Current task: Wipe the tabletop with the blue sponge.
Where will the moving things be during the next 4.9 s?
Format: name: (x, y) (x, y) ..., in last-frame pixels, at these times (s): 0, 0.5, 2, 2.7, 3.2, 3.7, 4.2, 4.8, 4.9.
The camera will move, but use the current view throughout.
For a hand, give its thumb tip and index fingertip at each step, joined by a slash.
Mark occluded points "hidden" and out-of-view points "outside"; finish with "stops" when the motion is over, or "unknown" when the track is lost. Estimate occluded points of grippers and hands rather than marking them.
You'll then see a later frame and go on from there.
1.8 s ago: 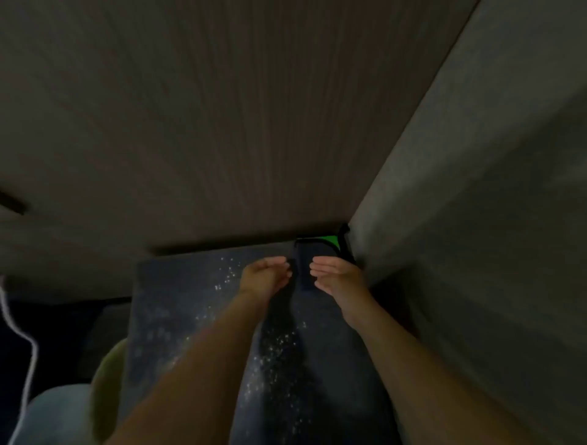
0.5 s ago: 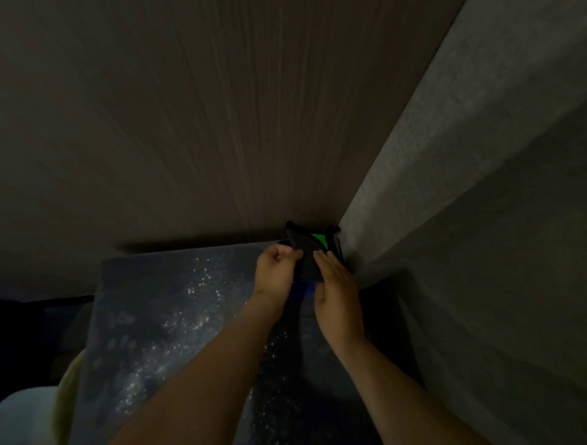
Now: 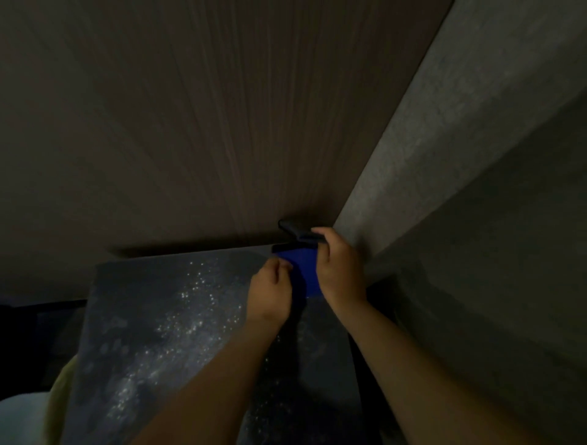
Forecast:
blue sponge cloth with black trim: (299, 272) (305, 269) (235, 282) (197, 296) (172, 295) (169, 279) (126, 282) (71, 313) (73, 314)
green and gray sponge cloth: (307, 235) (310, 224) (311, 265) stops
left hand: (282, 262)/(294, 267) (332, 293)/(316, 252) (279, 310)/(261, 260) (146, 304)/(124, 273) (120, 294)/(109, 271) (121, 292)/(116, 268) stops
right hand: (324, 239)/(313, 225) (329, 222)/(316, 212) (323, 299)/(302, 267) (247, 283)/(251, 253) (232, 277)/(242, 248) (225, 270)/(244, 247) (189, 275)/(214, 252) (131, 326)/(142, 293) (132, 327)/(143, 293)

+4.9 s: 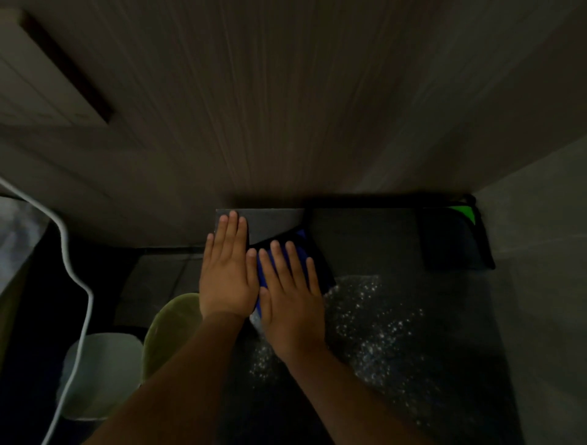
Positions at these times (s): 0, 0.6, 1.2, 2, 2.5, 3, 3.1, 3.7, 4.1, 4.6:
blue sponge cloth with black trim: (291, 272) (328, 282) (374, 295) (422, 321) (468, 323) (472, 322) (473, 333) (431, 349) (408, 348) (391, 351)
right hand: (263, 286)/(268, 251) (310, 292)/(311, 260) (358, 301)/(359, 269) (407, 328)/(404, 295) (448, 320)/(459, 291) (458, 317)/(479, 292) (455, 328)/(476, 301) (413, 344)/(438, 320) (387, 346)/(413, 322) (370, 350)/(398, 326)

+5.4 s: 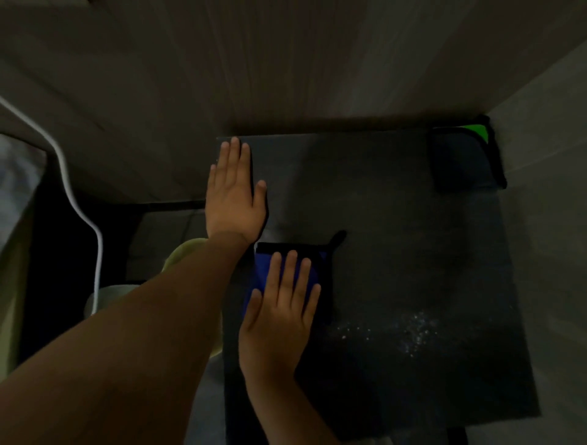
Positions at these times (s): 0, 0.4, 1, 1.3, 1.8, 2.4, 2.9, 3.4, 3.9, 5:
blue sponge cloth with black trim: (289, 284) (259, 291) (267, 320) (343, 294) (385, 286) (423, 283) (467, 285) (502, 325) (476, 344) (283, 357)
left hand: (258, 177)/(240, 142) (258, 180)/(239, 141) (255, 209)/(256, 179) (293, 238)/(293, 207) (302, 243)/(297, 210) (301, 243)/(295, 209) (304, 244)/(296, 210) stops
right hand: (260, 288)/(283, 257) (232, 306)/(244, 268) (250, 349)/(245, 306) (319, 315)/(319, 274) (365, 298)/(368, 261) (405, 297)/(404, 261) (446, 292)/(452, 258) (480, 328)/(493, 295) (451, 345)/(473, 317) (248, 379)/(262, 336)

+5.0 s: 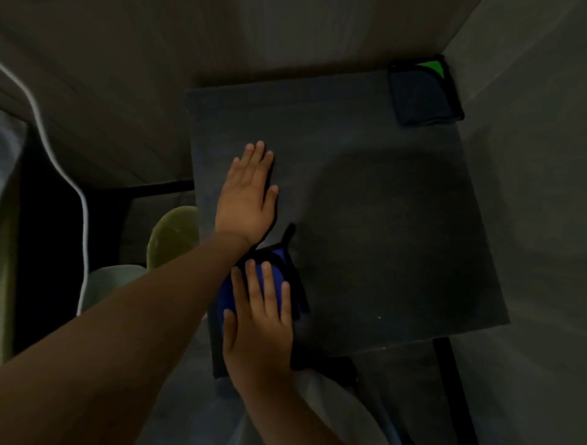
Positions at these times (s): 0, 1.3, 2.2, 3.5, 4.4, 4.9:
blue sponge cloth with black trim: (261, 286) (301, 316) (458, 278) (276, 335) (243, 341) (259, 205)
left hand: (273, 184)/(267, 149) (253, 251)/(243, 218) (256, 254)/(243, 219) (247, 251)/(245, 223) (262, 230)/(244, 190) (276, 225)/(268, 187)
right hand: (229, 306)/(240, 268) (290, 346)/(277, 305) (440, 289)/(438, 256) (252, 367)/(252, 321) (224, 360)/(215, 332) (254, 232)/(239, 195)

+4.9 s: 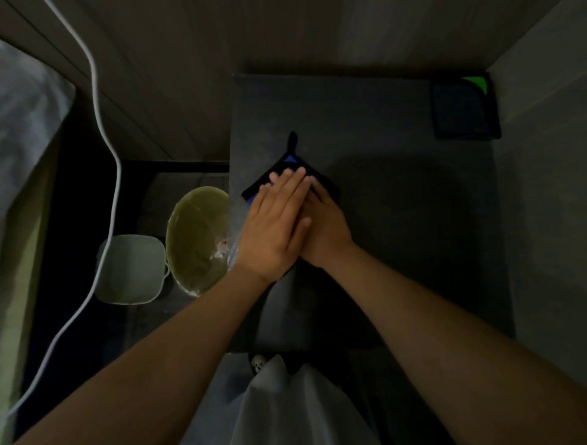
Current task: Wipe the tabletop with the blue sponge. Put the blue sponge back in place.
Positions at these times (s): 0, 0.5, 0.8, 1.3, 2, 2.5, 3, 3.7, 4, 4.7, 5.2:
blue sponge cloth with black trim: (290, 193) (378, 160) (387, 199) (395, 229) (454, 176) (450, 174) (459, 171) (466, 168) (492, 115) (454, 102) (457, 101)
left hand: (306, 214)/(304, 177) (309, 216)/(300, 179) (306, 213)/(297, 179) (310, 215)/(299, 179) (309, 215)/(299, 180) (309, 212)/(295, 178) (435, 155)/(422, 142) (443, 160)/(439, 161) (466, 108)/(465, 109) (419, 98)/(430, 100) (433, 99)/(435, 106)
right hand: (282, 218)/(272, 181) (362, 171)/(368, 138) (365, 202)/(382, 176) (379, 252)/(376, 217) (433, 164)/(465, 151) (426, 173)/(449, 147) (480, 171)/(495, 155) (485, 168)/(487, 171) (515, 111)/(519, 111) (490, 91)/(502, 73) (494, 85)/(498, 78)

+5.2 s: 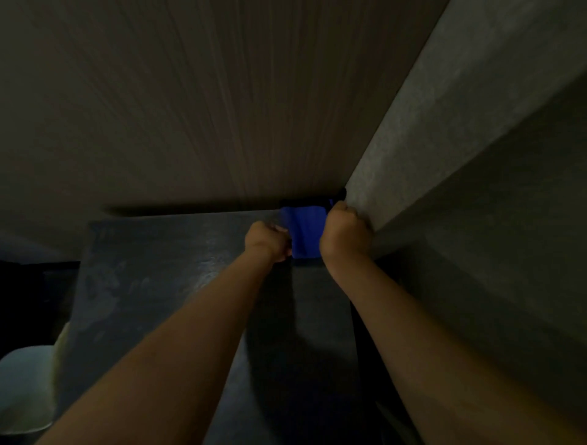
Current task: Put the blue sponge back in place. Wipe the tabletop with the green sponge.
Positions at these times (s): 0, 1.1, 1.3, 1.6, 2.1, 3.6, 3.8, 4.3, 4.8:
green and gray sponge cloth: hidden (247, 238) (244, 238) (244, 236) (254, 234) (151, 241) (141, 241) (138, 242) (103, 254)
left hand: (284, 231)/(288, 237) (212, 230)/(210, 230) (197, 239)/(188, 220) (144, 272)/(130, 241) (129, 303)/(109, 270) (137, 306)/(107, 269) (135, 307)/(106, 270) (124, 356)/(112, 313) (121, 356)/(118, 320)
right hand: (334, 220)/(341, 210) (331, 228)/(344, 199) (260, 245)/(271, 210) (210, 245)/(219, 212) (226, 233)/(254, 205) (120, 244)/(136, 214) (113, 247)/(123, 215) (109, 247)/(122, 214) (69, 270)/(77, 234)

